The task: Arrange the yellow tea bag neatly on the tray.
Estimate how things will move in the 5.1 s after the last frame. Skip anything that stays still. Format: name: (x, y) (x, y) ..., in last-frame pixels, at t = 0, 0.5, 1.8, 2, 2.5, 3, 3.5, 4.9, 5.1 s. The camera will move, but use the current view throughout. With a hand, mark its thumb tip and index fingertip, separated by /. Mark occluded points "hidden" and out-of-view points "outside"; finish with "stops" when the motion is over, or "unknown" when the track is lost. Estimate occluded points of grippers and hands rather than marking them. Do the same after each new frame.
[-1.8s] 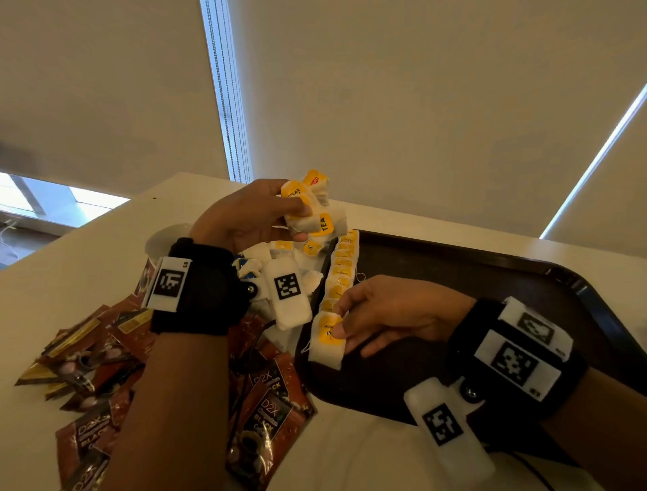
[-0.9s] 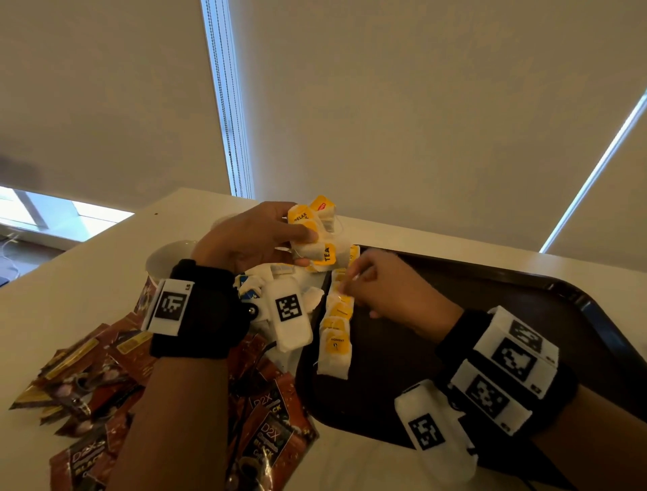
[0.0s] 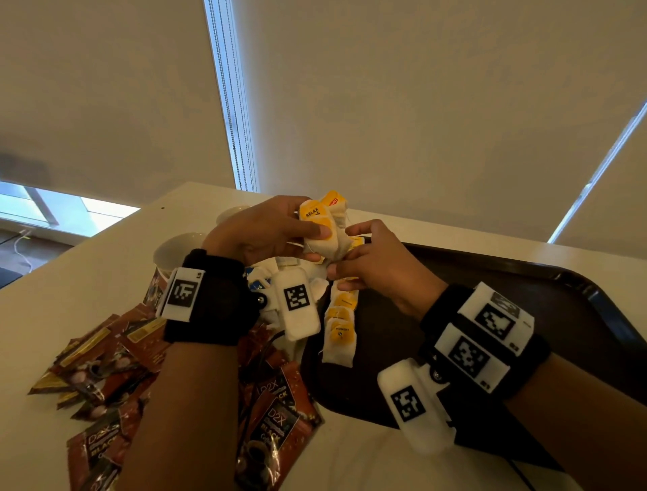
bunch of yellow tea bags: (323, 222) (234, 192) (279, 199) (279, 201) (283, 204) (291, 206) (309, 221) (307, 213) (312, 221)
yellow tea bag: (353, 246) hidden (339, 353) (328, 360) (331, 355) (333, 355) (334, 348) stops
yellow tea bag: hidden hidden hidden hidden hidden hidden hidden (373, 362) (367, 340)
yellow tea bag: hidden hidden hidden hidden hidden hidden hidden (349, 334) (349, 308)
left hand: (329, 231)/(337, 219) (240, 200)/(246, 187) (287, 207)/(293, 195) (286, 206)/(291, 197) (290, 210)/(295, 199) (300, 214)/(304, 203) (317, 230)/(321, 217) (308, 207)/(313, 215) (313, 216)/(320, 221)
right hand: (328, 271)/(343, 232) (288, 340)/(281, 341) (334, 348)/(326, 331) (326, 357)/(322, 340) (330, 349)/(328, 328) (327, 356)/(346, 347) (327, 241)/(339, 240) (353, 333)/(349, 326) (353, 310)/(349, 303)

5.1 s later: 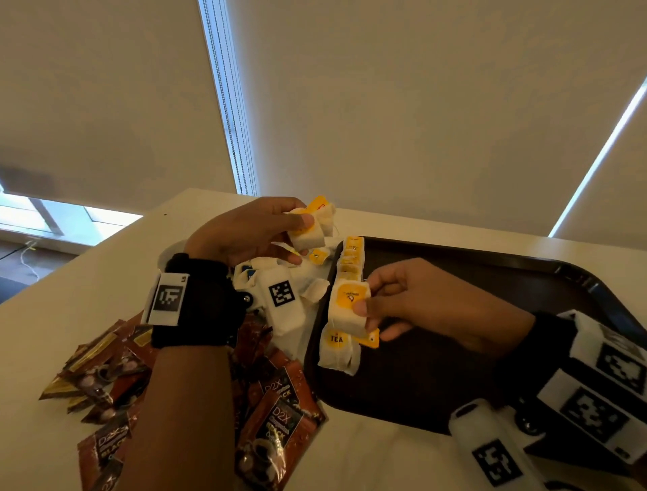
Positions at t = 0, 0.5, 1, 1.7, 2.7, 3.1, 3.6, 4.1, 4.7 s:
bunch of yellow tea bags: (311, 223) (324, 252) (332, 218) (298, 202) (298, 206) (297, 206) (304, 212) (324, 231) (320, 216)
yellow tea bag: (368, 337) (368, 277) (354, 251) (375, 292) (333, 363) stops
yellow tea bag: (349, 306) (352, 243) (342, 217) (305, 191) (304, 199) (303, 199) (311, 206) (337, 233) (385, 245)
left hand: (312, 217)/(319, 223) (353, 227)/(359, 243) (343, 222)/(354, 212) (309, 198)/(318, 198) (309, 202)/(317, 201) (307, 203)/(316, 203) (314, 211)/(320, 212) (339, 236)/(343, 230) (328, 205)/(337, 214)
right hand: (353, 307)/(349, 302) (358, 245)/(357, 248) (359, 239)/(352, 221) (370, 279)/(363, 271) (338, 354)/(330, 351) (336, 356)/(346, 335) (327, 375)/(342, 361) (341, 222)/(348, 219) (391, 230)/(391, 227)

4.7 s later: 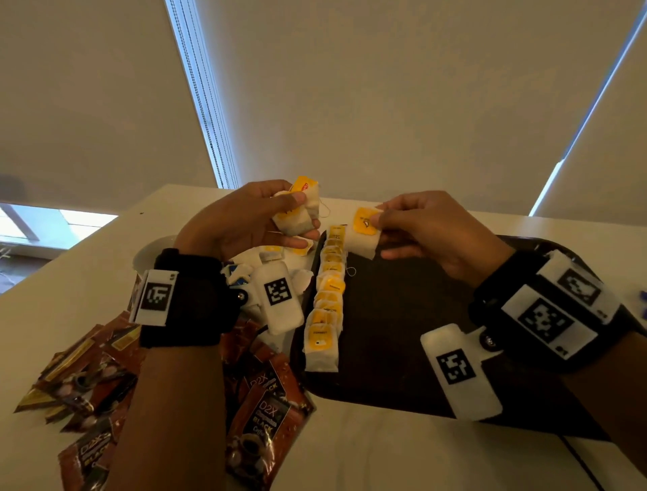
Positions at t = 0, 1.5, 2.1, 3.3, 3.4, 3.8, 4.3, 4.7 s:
bunch of yellow tea bags: (297, 207) (295, 212) (312, 223) hidden hidden hidden hidden hidden
yellow tea bag: hidden hidden hidden (344, 217) (348, 223) (350, 230) (378, 225) (361, 239)
yellow tea bag: hidden hidden hidden (322, 215) (322, 214) (304, 188) (297, 190) (298, 193)
left hand: (305, 194)/(315, 203) (303, 201)/(311, 210) (320, 215)/(327, 222) (323, 219)/(333, 216) (321, 215)/(330, 212) (311, 194)/(316, 188) (300, 192)/(309, 189) (302, 198)/(308, 193)
right hand: (370, 216)/(370, 214) (368, 235)/(374, 229) (345, 207)/(345, 208) (346, 228)/(343, 200) (350, 230)/(346, 198) (356, 233)/(349, 212) (378, 217)/(377, 203) (363, 231)/(354, 226)

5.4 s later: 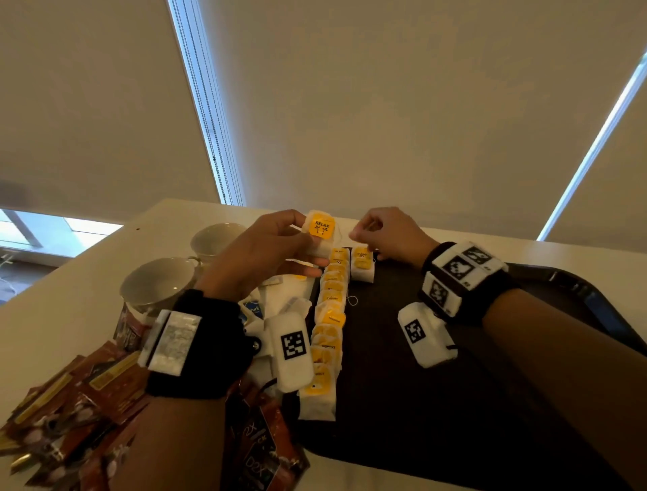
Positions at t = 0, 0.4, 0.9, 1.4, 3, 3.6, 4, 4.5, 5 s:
yellow tea bag: (319, 233) (335, 236) (361, 275) stops
left hand: (319, 240)/(324, 235) (331, 242)/(333, 240) (307, 227)/(313, 221) (305, 227)/(311, 222) (300, 272)/(307, 247) (277, 260)/(273, 260) unknown
right hand: (351, 231)/(356, 232) (343, 234)/(343, 229) (367, 274)/(369, 266) (368, 275)/(373, 269) (592, 262)/(553, 253) (594, 244)/(563, 226) unknown

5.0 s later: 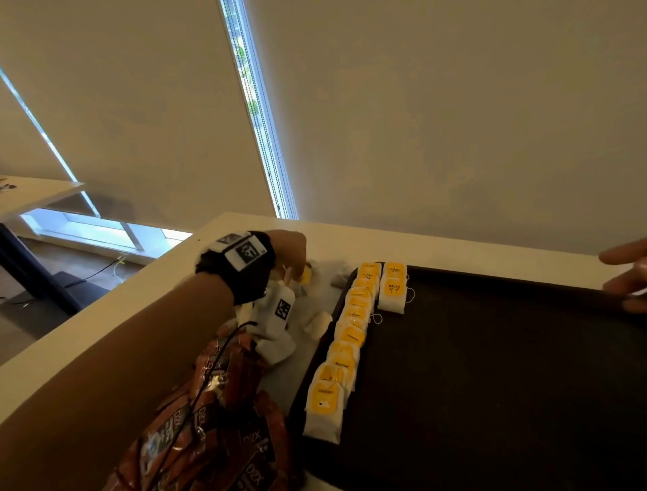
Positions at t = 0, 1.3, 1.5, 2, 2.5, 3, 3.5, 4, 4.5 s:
yellow tea bag: hidden (360, 285) (365, 288) (402, 285) (390, 307) (389, 304) (384, 307) (379, 310) hidden
yellow tea bag: hidden (332, 304) (333, 307) (332, 284) (305, 270) (310, 275) (334, 303) (389, 302) (370, 319)
yellow tea bag: hidden (404, 289) (401, 297) (441, 287) (417, 303) (415, 304) (391, 287) (435, 300) (410, 315)
yellow tea bag: hidden (424, 315) (423, 331) (456, 318) (439, 314) (443, 318) (447, 322) (452, 327) (426, 333)
left hand: (298, 277)/(292, 277) (365, 284)/(372, 259) (378, 290)/(378, 265) (353, 272)/(362, 252) (332, 254)/(339, 234) (338, 260)/(344, 240) (364, 289)/(368, 258) (374, 264)/(371, 239) (357, 254)/(356, 236)
right hand: (608, 256)/(600, 257) (392, 277)/(379, 275) (368, 283)/(371, 287) (410, 279)/(410, 279) (393, 307)/(409, 310) (391, 295)/(408, 299) (355, 283)/(359, 282) (402, 298)/(414, 303) (382, 319)/(396, 322)

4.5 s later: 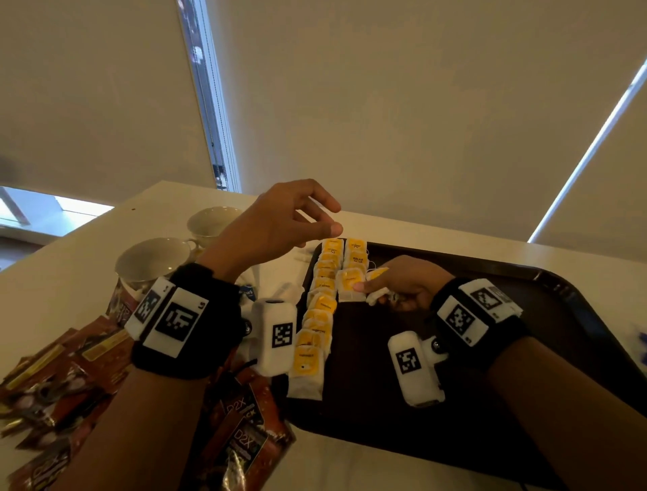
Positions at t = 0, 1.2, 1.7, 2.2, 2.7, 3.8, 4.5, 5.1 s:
yellow tea bag: (378, 283) (368, 269) (357, 270) (356, 263) (357, 295) (350, 301) stops
yellow tea bag: (392, 299) (385, 276) (374, 286) (399, 288) (399, 305) (392, 312) (382, 283) (361, 275)
left hand: (344, 222)/(340, 206) (348, 241)/(344, 229) (358, 256)/(359, 250) (351, 251)/(346, 245) (348, 236)/(343, 225) (343, 238)/(339, 229) (354, 251)/(352, 246) (354, 263)/(352, 256)
right hand: (353, 288)/(365, 290) (351, 239)/(349, 260) (361, 237)/(340, 250) (363, 257)/(362, 252) (362, 291)/(363, 292) (344, 303)/(360, 312) (364, 213)/(343, 260) (363, 223)/(340, 255)

